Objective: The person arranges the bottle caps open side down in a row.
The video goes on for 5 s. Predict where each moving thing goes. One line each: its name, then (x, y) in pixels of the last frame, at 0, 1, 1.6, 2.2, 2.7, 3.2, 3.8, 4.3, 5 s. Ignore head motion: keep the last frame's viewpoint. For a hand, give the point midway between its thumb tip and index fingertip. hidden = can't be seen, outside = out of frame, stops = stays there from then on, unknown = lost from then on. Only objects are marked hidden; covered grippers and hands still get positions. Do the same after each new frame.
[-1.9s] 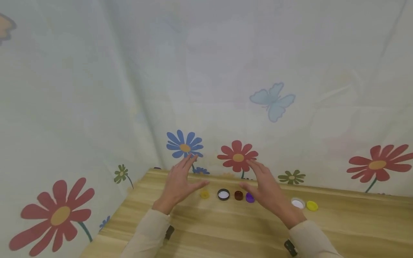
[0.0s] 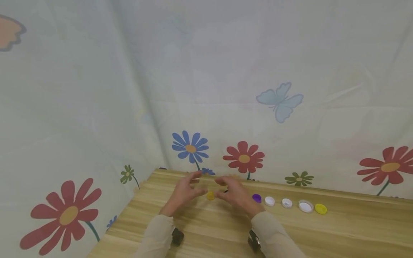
small amber-yellow bottle cap: (210, 195) (210, 195) (210, 194) (210, 193) (210, 193) (211, 193) (211, 193) (210, 197) (210, 206)
left hand: (201, 180) (203, 192) (204, 192) (204, 191) (204, 192) (205, 192) (206, 191) (205, 196) (206, 204)
right hand: (211, 185) (208, 192) (207, 192) (207, 190) (207, 190) (209, 192) (210, 190) (208, 197) (210, 205)

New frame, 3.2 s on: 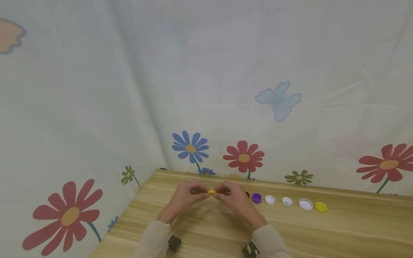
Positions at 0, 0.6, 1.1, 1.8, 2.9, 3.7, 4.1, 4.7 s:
small amber-yellow bottle cap: (212, 192) (212, 192) (211, 197) (211, 205) (210, 208) stops
left hand: (205, 191) (207, 190) (206, 196) (206, 204) (205, 207) (211, 191) (219, 187) (223, 190)
right hand: (210, 191) (210, 189) (209, 197) (210, 204) (209, 207) (216, 190) (225, 185) (229, 189)

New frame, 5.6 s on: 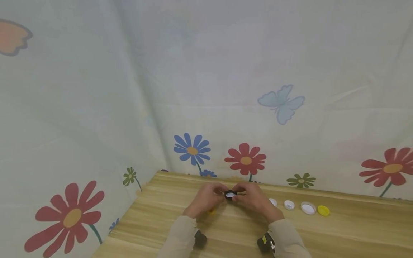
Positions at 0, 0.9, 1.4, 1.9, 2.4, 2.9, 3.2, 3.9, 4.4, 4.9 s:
black bottle cap with white liner: (230, 194) (231, 193) (231, 192) (229, 195) (228, 198) (229, 203) (229, 207) (227, 211) stops
left hand: (221, 192) (224, 191) (224, 189) (224, 194) (224, 197) (223, 203) (222, 205) (221, 209) (220, 210) (220, 205)
right hand: (228, 193) (230, 191) (231, 189) (227, 192) (226, 197) (227, 202) (226, 206) (225, 210) stops

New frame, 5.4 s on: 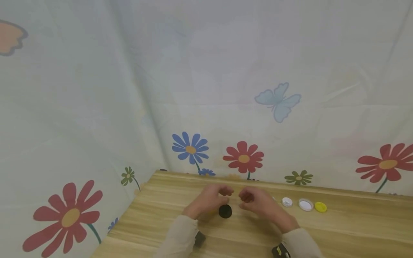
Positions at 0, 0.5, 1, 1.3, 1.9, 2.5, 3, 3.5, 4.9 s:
left hand: (227, 193) (235, 189) stops
right hand: (234, 199) (244, 190) (246, 189) (245, 190) (242, 193) stops

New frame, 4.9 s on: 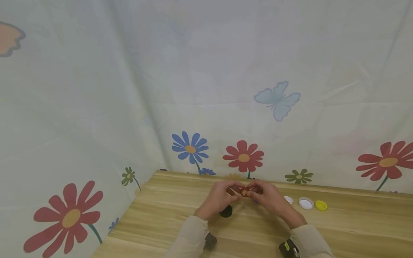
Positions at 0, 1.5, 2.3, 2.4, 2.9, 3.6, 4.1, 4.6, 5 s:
brown bottle cap: (245, 192) (244, 203) (243, 208) (243, 208) (243, 209) stops
left hand: (238, 190) (238, 202) (237, 207) (237, 207) (237, 208) (238, 209) (240, 200) (246, 194) (250, 193)
right hand: (241, 190) (241, 201) (240, 206) (240, 207) (240, 208) (240, 208) (244, 200) (253, 191) (257, 190)

